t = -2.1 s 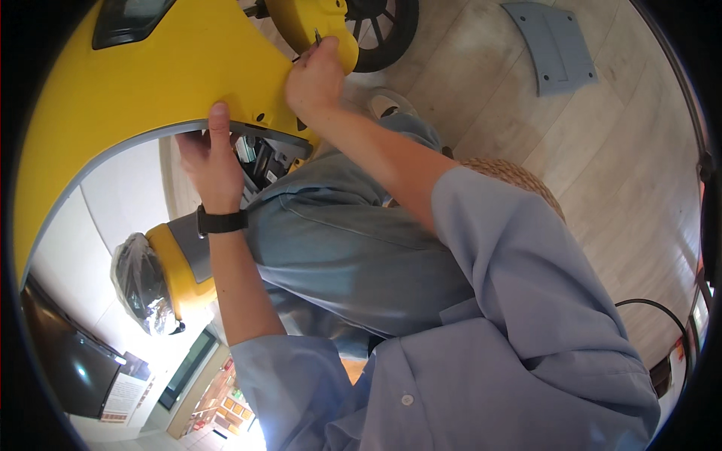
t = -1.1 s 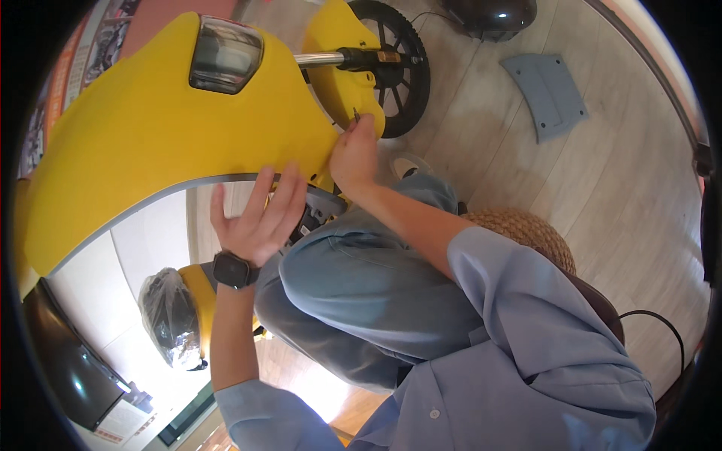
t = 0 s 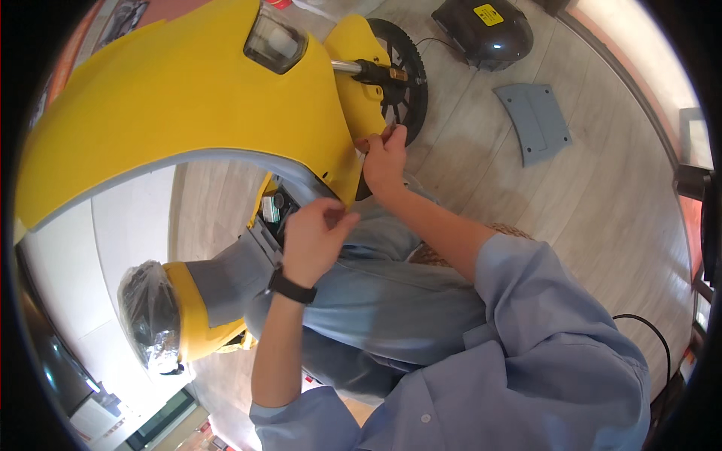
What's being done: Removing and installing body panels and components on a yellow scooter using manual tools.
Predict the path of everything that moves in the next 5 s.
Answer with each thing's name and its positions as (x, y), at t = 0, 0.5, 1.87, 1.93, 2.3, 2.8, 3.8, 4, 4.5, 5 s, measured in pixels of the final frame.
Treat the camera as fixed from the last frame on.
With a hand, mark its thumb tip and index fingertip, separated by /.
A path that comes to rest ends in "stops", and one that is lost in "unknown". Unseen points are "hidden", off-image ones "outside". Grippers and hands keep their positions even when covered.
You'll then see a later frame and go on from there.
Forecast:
small black plastic footrest: (363, 186) (347, 190) (358, 190) (359, 189) (348, 185) (348, 184) (335, 177) stops
thin metal hex key: (390, 131) (375, 189) (383, 168) (383, 167) (373, 195) (372, 195) (357, 185) (359, 182) stops
left hand: (352, 214)/(340, 209) (344, 204)/(352, 192) (352, 204)/(362, 188) (351, 204)/(362, 189) (345, 200)/(354, 185) (351, 205)/(345, 184) (336, 195)/(325, 186) (333, 191)/(319, 189) (324, 182)/(282, 169) (327, 183)/(275, 164)
right hand: (372, 134)/(378, 135) (371, 189)/(390, 178) (362, 190)/(382, 187) (375, 184)/(387, 186) (379, 201)/(374, 192) (371, 199)/(373, 197) (352, 190)/(353, 185) (354, 185)/(354, 181) (352, 183)/(353, 179) (352, 182)/(350, 175)

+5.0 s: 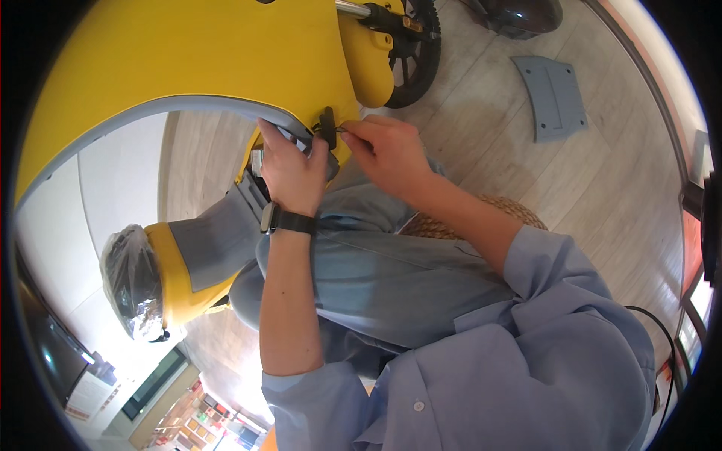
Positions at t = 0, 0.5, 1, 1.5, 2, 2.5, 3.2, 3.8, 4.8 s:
left hand: (320, 137)/(262, 115) (307, 147)/(258, 123) (329, 146)/(321, 150) (323, 151)/(278, 129) (345, 132)/(265, 117) (342, 138)/(276, 125) (342, 138)/(271, 124) (338, 140)/(275, 127) (331, 134)/(284, 120)

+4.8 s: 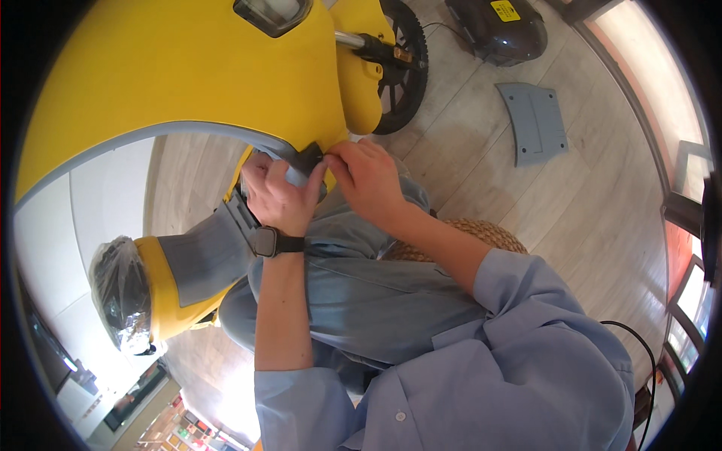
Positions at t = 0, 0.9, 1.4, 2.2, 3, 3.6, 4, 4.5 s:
left hand: (322, 160)/(280, 146) (319, 170)/(310, 147) (319, 167)/(308, 147) (317, 166)/(295, 149) (313, 168)/(294, 155) (321, 178)/(301, 149) (321, 171)/(300, 150) (313, 170)/(295, 158)

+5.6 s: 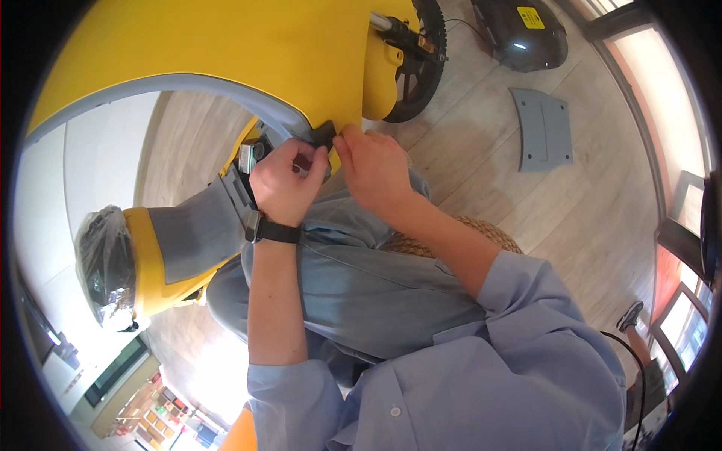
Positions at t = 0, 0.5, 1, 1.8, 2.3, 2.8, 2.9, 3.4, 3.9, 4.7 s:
left hand: (322, 149)/(312, 156) (327, 151)/(317, 158) (326, 148)/(308, 156) (321, 150)/(299, 154) (332, 155)/(263, 115) (333, 149)/(260, 114) (334, 149)/(261, 113) (329, 156)/(266, 111) (309, 152)/(267, 121) (311, 145)/(272, 120)
right hand: (338, 149)/(351, 151) (338, 143)/(346, 154) (339, 146)/(349, 146) (331, 143)/(331, 157) (334, 152)/(344, 151) (337, 152)/(353, 152) (338, 157)/(356, 149) (326, 156)/(343, 132) (343, 154)/(349, 151) (336, 154)/(339, 145)

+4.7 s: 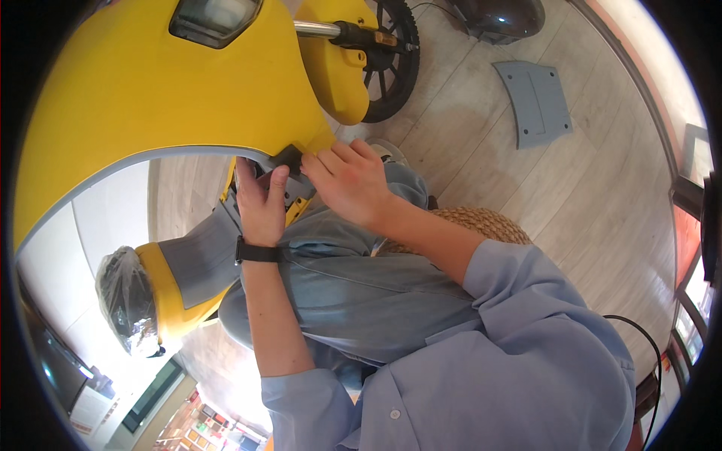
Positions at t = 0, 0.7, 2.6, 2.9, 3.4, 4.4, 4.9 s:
small black plastic footrest: (288, 160) (293, 161) (351, 122) (349, 127) (359, 120) (354, 126) (355, 118)
left hand: (286, 167)/(249, 149) (295, 172)/(249, 148) (275, 125)/(238, 118) (309, 160)/(347, 142) (307, 150)/(326, 121) (305, 151)/(319, 113) (302, 153)/(320, 115)
right hand: (311, 172)/(310, 163) (307, 171)/(317, 174) (331, 87)/(336, 59) (336, 104)/(339, 51) (338, 95)/(332, 65) (333, 141)/(340, 53) (340, 139)/(354, 54)

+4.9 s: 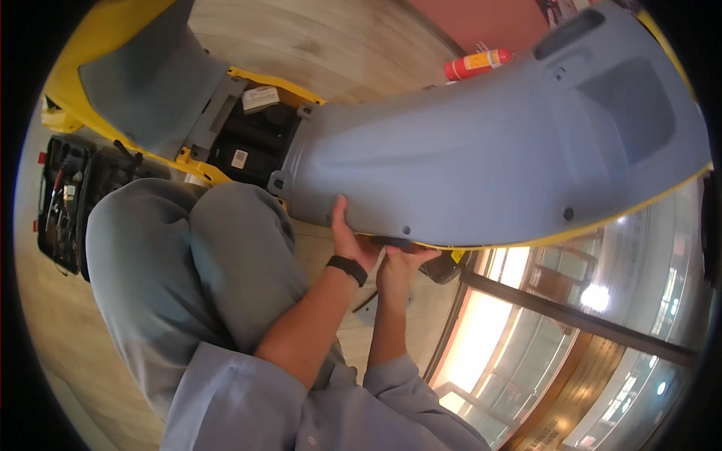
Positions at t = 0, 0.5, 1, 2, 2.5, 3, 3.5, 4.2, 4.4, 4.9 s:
small black plastic footrest: (393, 244) (376, 233) (380, 234) (371, 228) (361, 217) (351, 218) (354, 215) (361, 214) (366, 218) (369, 218)
left hand: (339, 195)/(365, 195) (358, 233)/(345, 230) (346, 225)/(402, 162) (340, 219)/(385, 168) (351, 216)/(344, 192) (357, 242)/(327, 207) (356, 237)/(327, 212) (347, 217)/(358, 217) (347, 223)/(362, 227) (350, 219)/(365, 228)
right hand: (381, 242)/(434, 230) (377, 237)/(413, 232) (429, 228)/(421, 199) (420, 213)/(406, 196) (446, 206)/(434, 188) (434, 216)/(423, 194) (441, 219)/(433, 195) (441, 209)/(423, 193) (441, 206)/(422, 197) (429, 196)/(417, 195)

